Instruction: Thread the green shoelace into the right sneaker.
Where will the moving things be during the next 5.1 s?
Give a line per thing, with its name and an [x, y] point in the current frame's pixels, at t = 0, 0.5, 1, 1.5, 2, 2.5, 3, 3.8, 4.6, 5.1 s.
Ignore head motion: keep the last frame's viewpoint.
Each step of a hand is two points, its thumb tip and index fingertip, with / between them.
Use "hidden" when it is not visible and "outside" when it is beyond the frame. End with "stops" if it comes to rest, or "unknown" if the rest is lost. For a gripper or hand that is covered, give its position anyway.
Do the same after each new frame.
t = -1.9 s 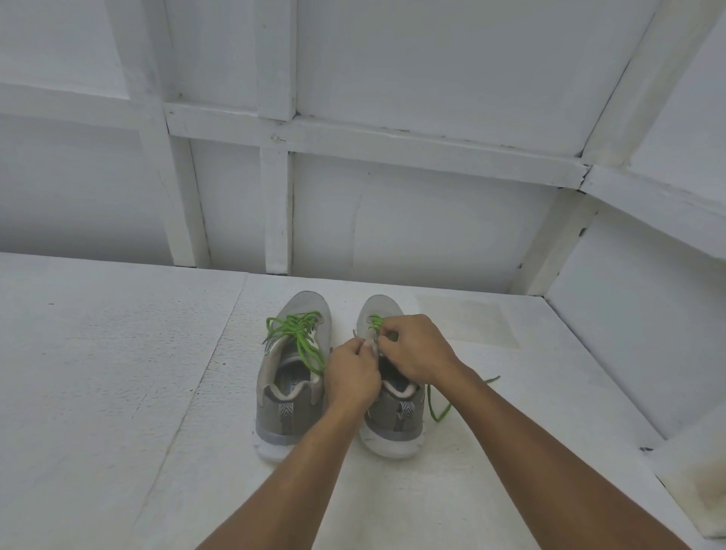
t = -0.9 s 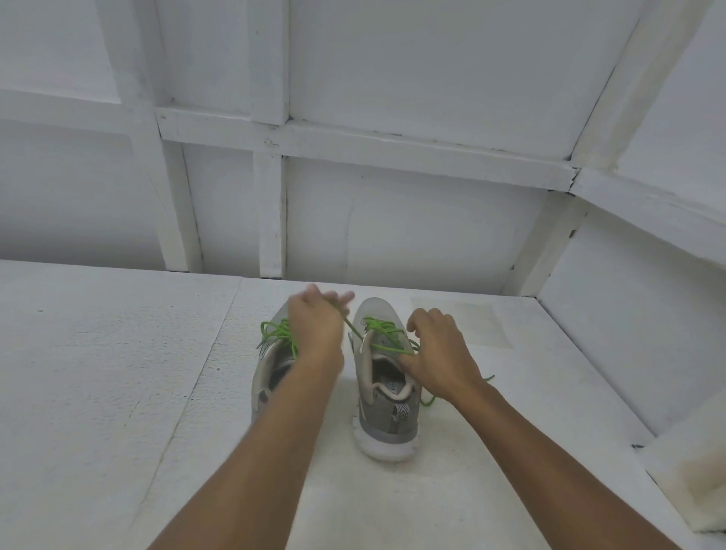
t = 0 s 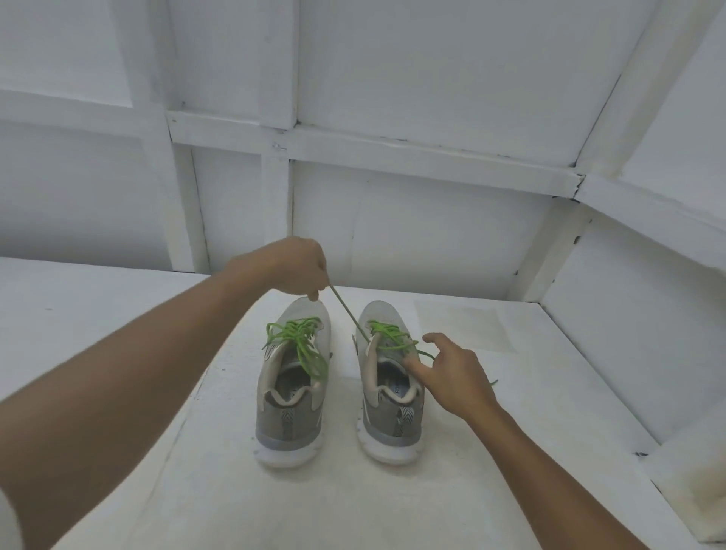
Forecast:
left hand: [319, 278]/[320, 291] [380, 243]/[381, 248] [412, 293]/[406, 283] [388, 317]/[390, 311] [395, 318]/[399, 312] [367, 305]/[370, 305] [358, 308]/[358, 293] [366, 319]/[366, 326] [362, 322]/[362, 334] [376, 306]/[375, 313]
right hand: [405, 351]/[424, 334] [406, 326]/[413, 303] [412, 311]/[412, 319] [402, 325]/[391, 322] [404, 309]/[408, 308] [476, 313]/[459, 335] [438, 353]/[434, 384] [427, 354]/[420, 356] [421, 316]/[413, 306] [397, 324]/[387, 319]

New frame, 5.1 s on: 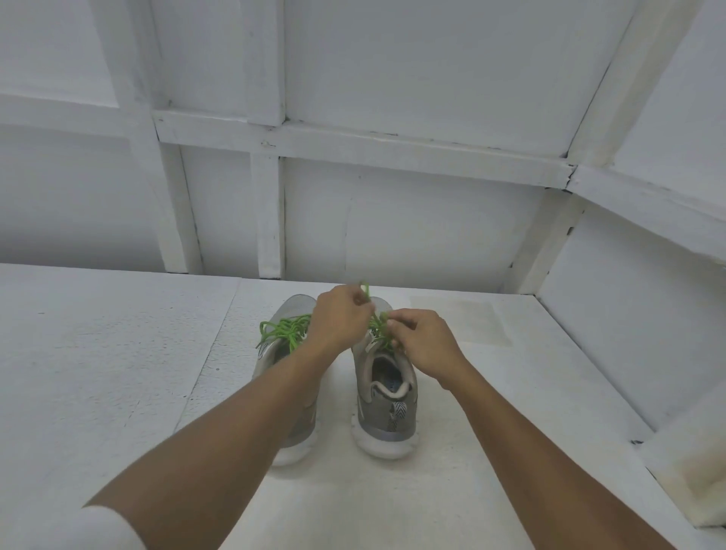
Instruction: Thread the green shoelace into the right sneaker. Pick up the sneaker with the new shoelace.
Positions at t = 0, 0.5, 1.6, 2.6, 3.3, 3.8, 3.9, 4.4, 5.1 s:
left hand: [369, 301]/[368, 308] [381, 320]/[382, 315] [386, 325]/[381, 325] [361, 320]/[365, 322] [356, 317]/[364, 313] [368, 324]/[363, 326] [361, 317]/[357, 327] [350, 317]/[343, 323] [331, 370]/[307, 369]
right hand: [390, 319]/[380, 315] [392, 312]/[388, 336] [402, 340]/[390, 332] [406, 339]/[399, 334] [399, 348]/[406, 353] [404, 360]/[411, 367] [406, 358]/[412, 368] [414, 363]/[423, 374] [366, 408]/[371, 362]

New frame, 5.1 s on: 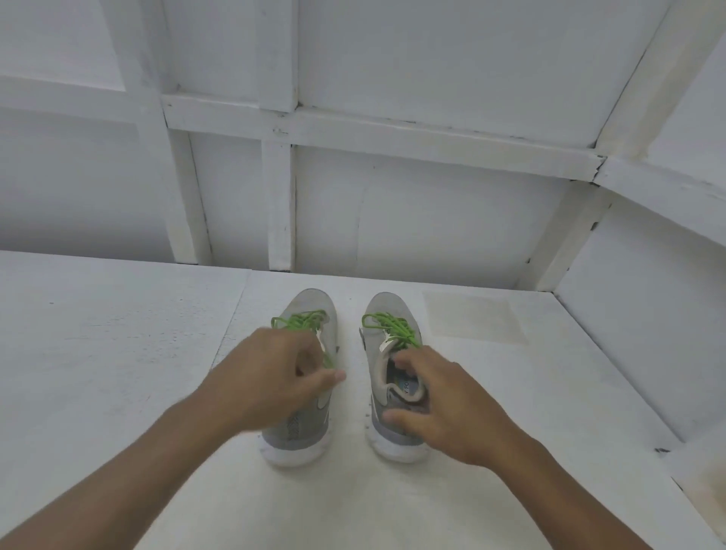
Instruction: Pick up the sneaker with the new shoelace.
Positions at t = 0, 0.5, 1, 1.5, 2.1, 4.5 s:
grey sneaker: [394, 374] [385, 367] [366, 364] [291, 387] outside hidden
grey sneaker: [309, 357] [301, 367] [299, 366] [198, 435] hidden hidden
green shoelace: [394, 328] [388, 329] [365, 330] [279, 362] outside hidden
left hand: [347, 373]/[322, 371] [326, 409]/[310, 389] [329, 408]/[319, 393] [250, 491]/[224, 513] unknown
right hand: [383, 412]/[388, 364] [362, 417]/[390, 404] [339, 437]/[354, 412] [273, 488]/[281, 473] outside unknown

